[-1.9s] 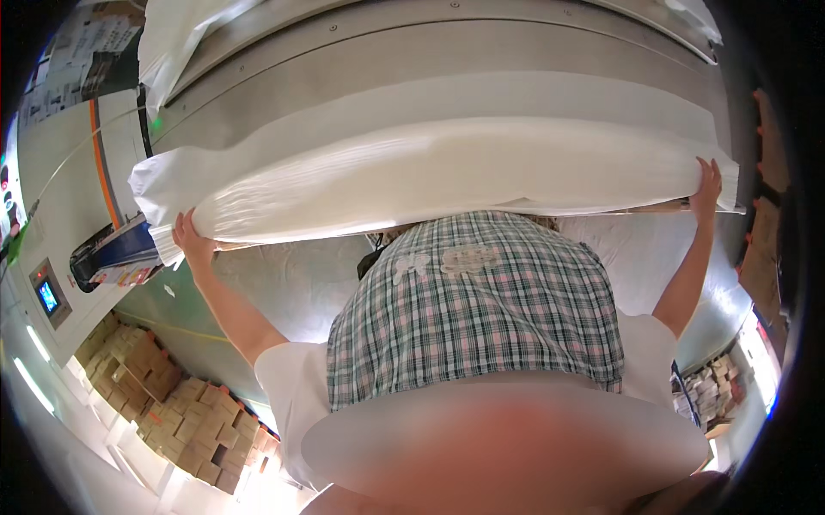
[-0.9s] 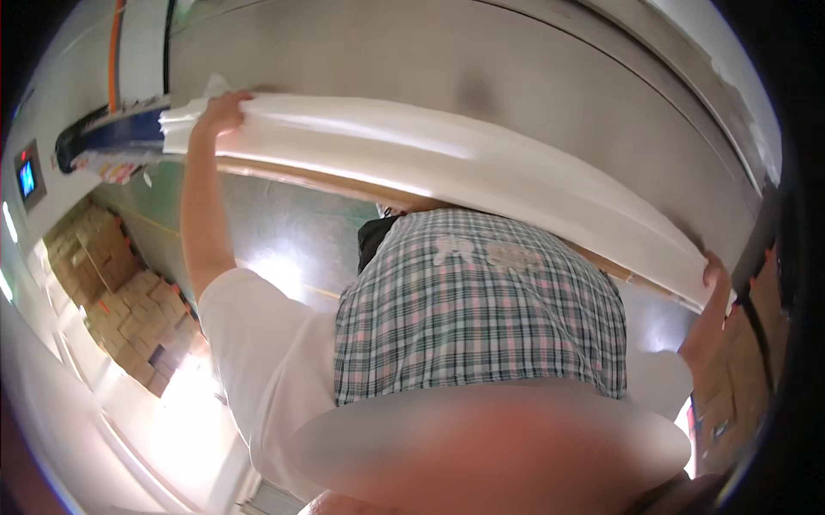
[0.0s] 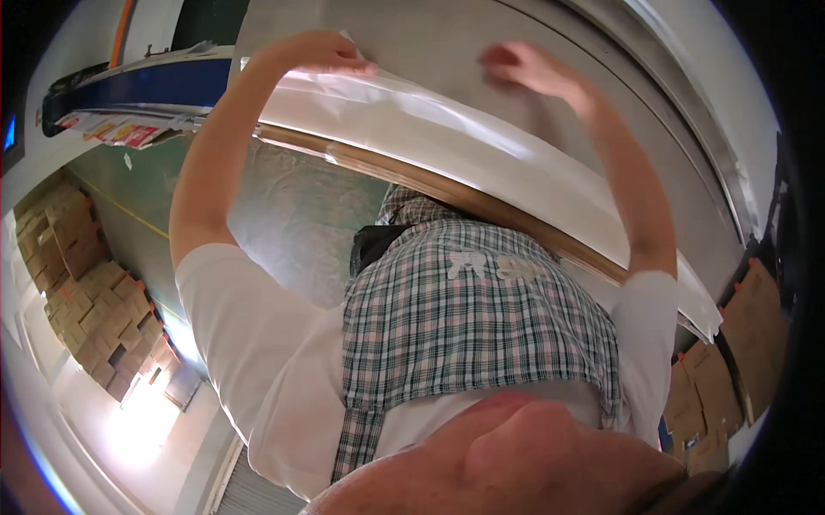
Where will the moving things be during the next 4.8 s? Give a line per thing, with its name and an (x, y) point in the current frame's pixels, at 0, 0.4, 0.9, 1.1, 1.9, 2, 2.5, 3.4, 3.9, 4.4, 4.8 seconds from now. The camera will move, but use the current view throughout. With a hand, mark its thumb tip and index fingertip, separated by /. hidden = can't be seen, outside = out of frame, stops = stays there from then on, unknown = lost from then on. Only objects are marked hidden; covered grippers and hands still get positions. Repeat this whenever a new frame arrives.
long white tissue paper stack: (477, 148) (457, 146) (458, 160) (457, 141) (478, 140) (488, 139) (473, 138) (468, 134) (488, 137) (521, 144) (530, 138)
left hand: (369, 73)/(347, 67) (332, 126)/(340, 81) (332, 119)/(352, 67) (325, 95)/(345, 52) (343, 129)/(342, 96) (309, 102)/(303, 73) (247, 33)/(255, 19) (248, 46)/(276, 41) (262, 43)/(258, 25) (310, 41)/(298, 50) (245, 42)/(239, 41)
right hand: (497, 70)/(492, 62) (336, 55)/(341, 46) (272, 69)/(261, 72) (294, 19)/(286, 18) (441, 151)/(431, 144) (423, 140)/(408, 130) (360, 132)/(345, 118) (390, 126)/(391, 108) (382, 129)/(377, 122) (497, 168)/(493, 149) (629, 216)/(639, 197)

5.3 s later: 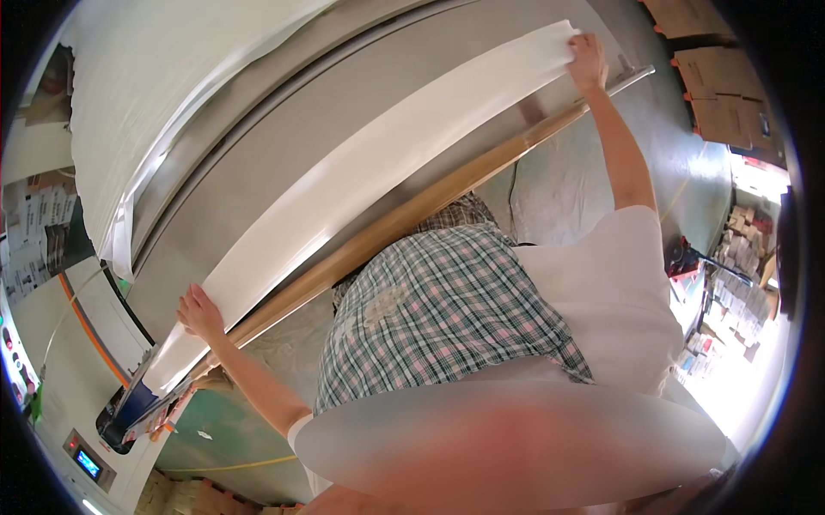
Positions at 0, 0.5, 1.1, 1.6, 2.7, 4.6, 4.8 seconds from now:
long white tissue paper stack: (361, 167) (370, 164) (319, 210) (242, 283) (50, 417) stops
left hand: (197, 287)/(188, 287) (220, 271)/(205, 270) (216, 275)/(202, 276) (236, 295)/(214, 292) (105, 276)/(105, 270) (117, 141)/(97, 100) (115, 139)/(94, 114)
right hand: (573, 53)/(570, 42) (584, 37)/(584, 34) (537, 34)/(529, 34) (443, 108)/(424, 99) (266, 59)/(269, 56) (258, 46)/(262, 42) (122, 81)/(118, 78)

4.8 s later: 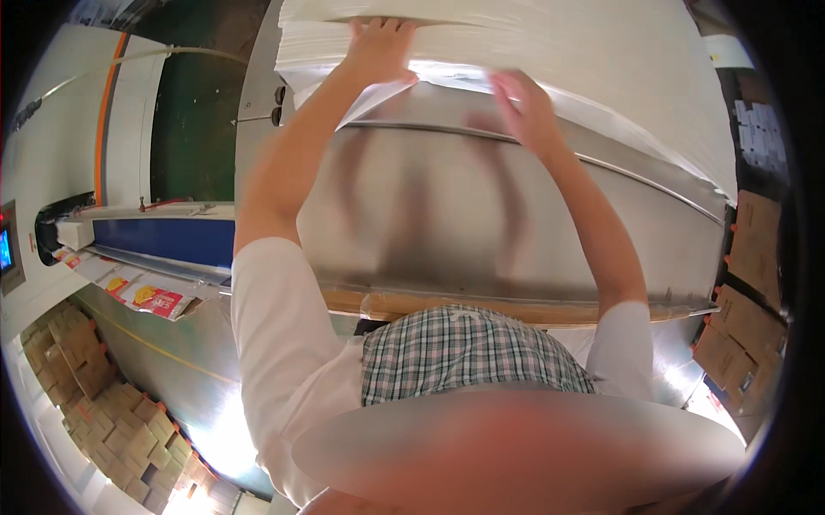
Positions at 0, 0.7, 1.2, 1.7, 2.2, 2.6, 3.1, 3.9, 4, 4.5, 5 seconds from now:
long white tissue paper stack: (516, 58) (540, 69) (588, 88) (601, 102) (593, 109) (525, 126) (517, 150) (478, 148) (495, 126) (528, 93) (500, 79)
left hand: (408, 75)/(409, 31) (392, 69)/(401, 18) (317, 77)/(320, 22) (300, 75)/(305, 37) (267, 57)/(262, 31) (251, 99)/(250, 70) (244, 127)/(247, 101) (379, 47)/(388, 39) (472, 90)/(476, 81) (422, 67)/(405, 63) (291, 48)/(275, 52)
right hand: (498, 88)/(494, 78) (576, 68)/(580, 66) (670, 162)/(669, 122) (700, 179)/(705, 158) (702, 175)/(711, 164) (671, 192)/(675, 177) (667, 223)/(670, 203) (672, 165)/(669, 153) (655, 138)/(653, 127) (568, 115)/(564, 96) (579, 113)/(575, 97)

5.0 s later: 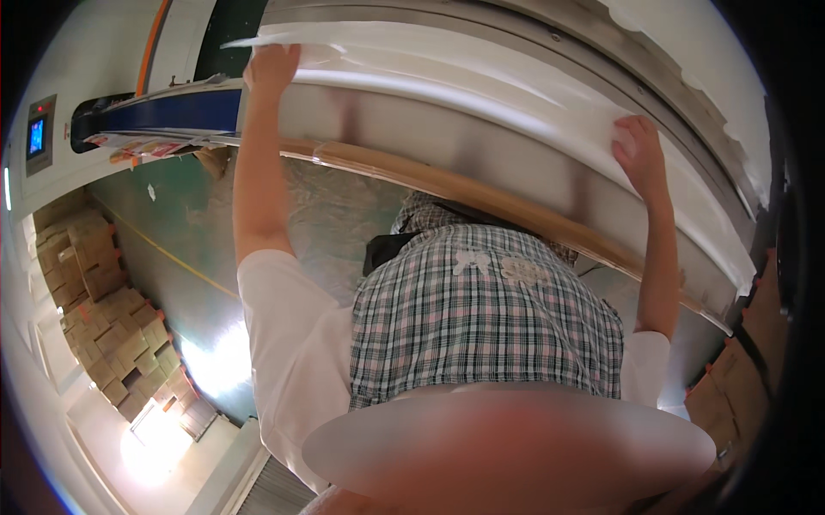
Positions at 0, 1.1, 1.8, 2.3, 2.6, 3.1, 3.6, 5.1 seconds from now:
long white tissue paper stack: (528, 90) (470, 69) (466, 69) (459, 67) (458, 65) (465, 68) (517, 90) (651, 157)
left hand: (297, 42)/(283, 44) (241, 58)/(241, 52) (238, 58)/(243, 45) (252, 36)/(269, 42) (237, 54)/(248, 54) (251, 62)/(245, 53) (320, 24)/(316, 30) (450, 77)/(429, 55)
right hand: (620, 143)/(618, 124) (397, 78)/(374, 69) (366, 80)/(330, 75) (370, 83)/(339, 78) (395, 81)/(361, 67) (411, 86)/(386, 72) (430, 90)/(410, 73) (760, 245)/(761, 243)

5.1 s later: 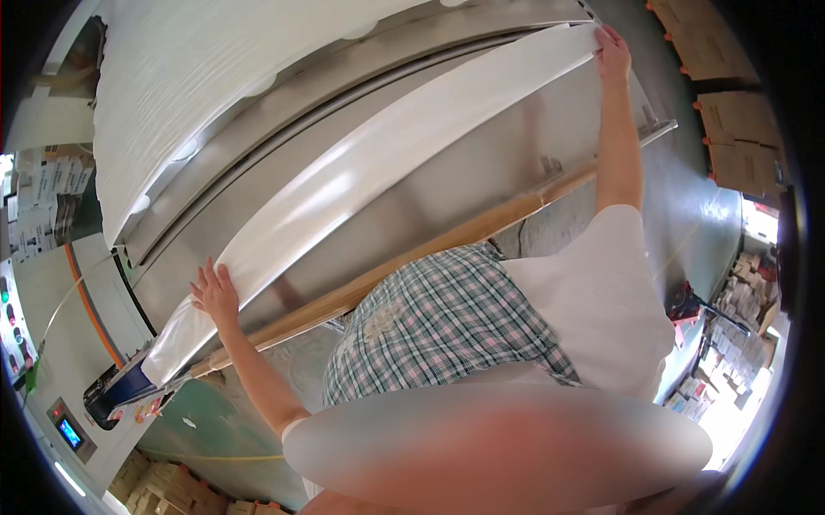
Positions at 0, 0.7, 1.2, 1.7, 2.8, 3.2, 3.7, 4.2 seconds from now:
long white tissue paper stack: (361, 161) (337, 180) (282, 280) (284, 290) (209, 368) (191, 372) (164, 390) (148, 399)
left hand: (222, 267)/(208, 260) (230, 269)/(215, 263) (194, 313)/(188, 307) (195, 309)/(190, 304) (195, 322)/(189, 322) (213, 339)/(198, 337) (217, 338)/(204, 335) (201, 354)/(186, 349)
right hand: (597, 33)/(598, 30) (547, 41)/(549, 38) (435, 186)/(417, 165) (362, 244)/(341, 217) (459, 206)/(450, 183) (355, 233)/(358, 213) (235, 303)/(245, 280) (202, 331)/(211, 309)

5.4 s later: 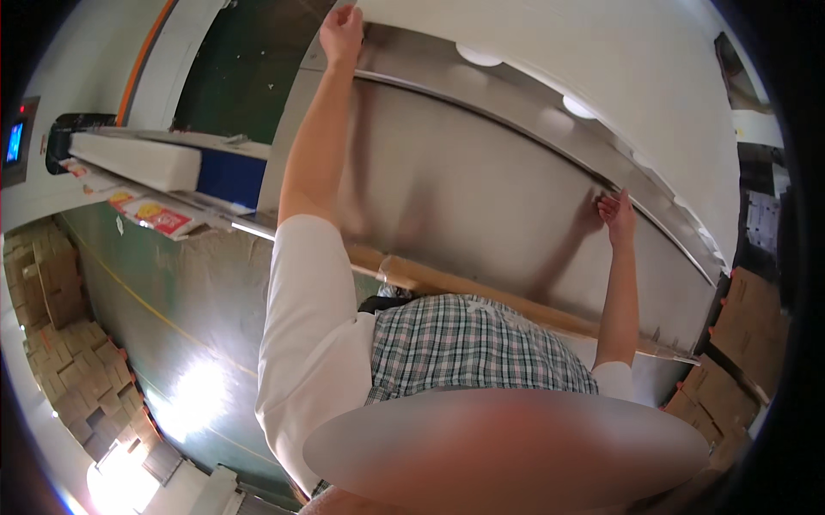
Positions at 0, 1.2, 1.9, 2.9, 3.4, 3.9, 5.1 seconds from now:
long white tissue paper stack: hidden hidden (589, 104) (644, 163) (631, 166) (659, 200) (594, 230)
left hand: (362, 13)/(355, 12) (439, 14)/(417, 10) (477, 79)/(489, 37) (390, 60)/(413, 17) (383, 27)/(403, 0) (350, 15)/outside (376, 116)/(392, 108)
right hand: (623, 189)/(610, 194) (615, 189)/(607, 197) (528, 54)/(534, 58) (705, 256)/(710, 229) (704, 248)/(714, 233) (733, 297)/(740, 288) (698, 303)/(688, 285)

